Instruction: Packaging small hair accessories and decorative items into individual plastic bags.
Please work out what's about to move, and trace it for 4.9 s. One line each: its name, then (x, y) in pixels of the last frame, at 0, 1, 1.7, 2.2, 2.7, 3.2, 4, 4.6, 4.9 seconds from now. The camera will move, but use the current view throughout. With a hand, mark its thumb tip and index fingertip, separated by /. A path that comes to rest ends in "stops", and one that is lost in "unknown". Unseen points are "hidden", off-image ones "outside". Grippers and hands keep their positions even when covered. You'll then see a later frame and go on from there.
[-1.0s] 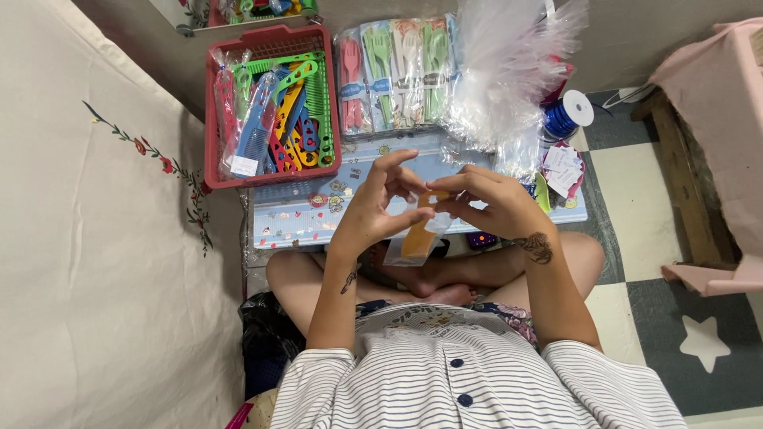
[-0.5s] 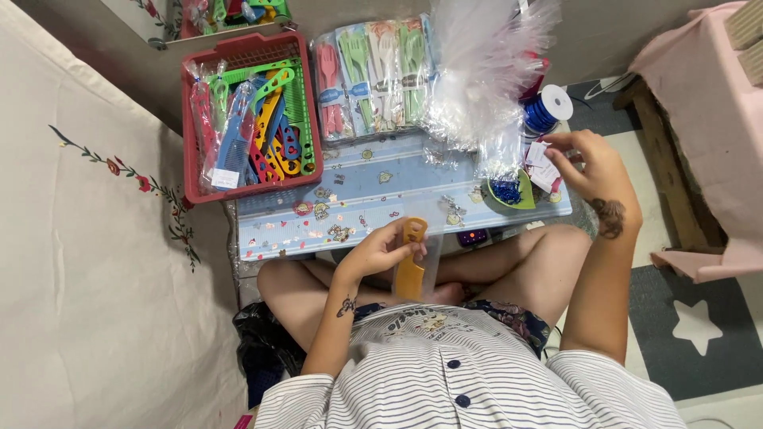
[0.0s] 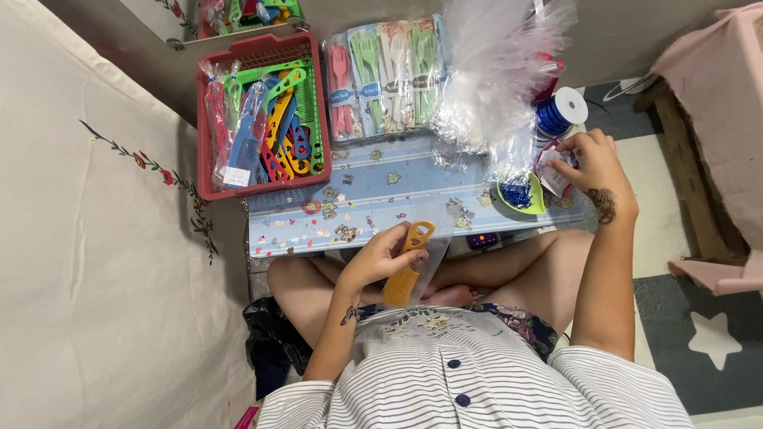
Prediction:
orange plastic comb: (407, 267) (425, 229) (417, 212) (419, 242) (411, 246) hidden hidden hidden hidden
clear plastic bag: (417, 265) (436, 232) (417, 220) (418, 239) (415, 238) (408, 229) (420, 240) (419, 236) (408, 239)
left hand: (420, 255)/(422, 239) (420, 242)/(425, 233) (415, 235)/(412, 207) (415, 236)/(413, 217) (406, 228)/(404, 221) (409, 221)/(398, 229) (415, 239)/(412, 242) (418, 250)/(405, 249) (407, 243)/(388, 249)
right hand: (553, 165)/(565, 152) (462, 207)/(466, 198) (452, 203)/(452, 199) (432, 218)/(434, 217) (441, 221)/(441, 211) (418, 228)/(419, 220) (425, 231)/(427, 225) (422, 238)/(429, 233) (414, 242)/(420, 238)

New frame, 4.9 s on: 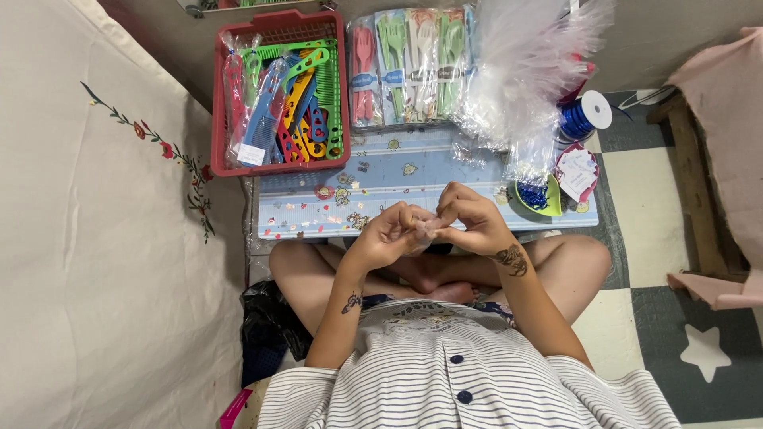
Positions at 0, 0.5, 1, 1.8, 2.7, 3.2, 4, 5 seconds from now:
orange plastic comb: hidden hidden (431, 260) hidden (392, 234) (385, 218) stops
clear plastic bag: (427, 230) (434, 254) (424, 262) hidden (390, 238) (382, 228) stops
small white paper label: hidden hidden hidden hidden (381, 252) (379, 261) stops
left hand: (425, 234)/(405, 239) (428, 265)/(410, 260) (456, 245)/(442, 242) (450, 257)/(439, 255) (426, 200)/(415, 198) (402, 162)/(391, 164) (409, 170)/(400, 168) (411, 166)/(402, 167)
right hand: (432, 233)/(439, 230) (431, 269)/(423, 250) (475, 240)/(472, 233) (543, 208)/(550, 200) (527, 200)/(525, 192) (419, 168)/(420, 162) stops

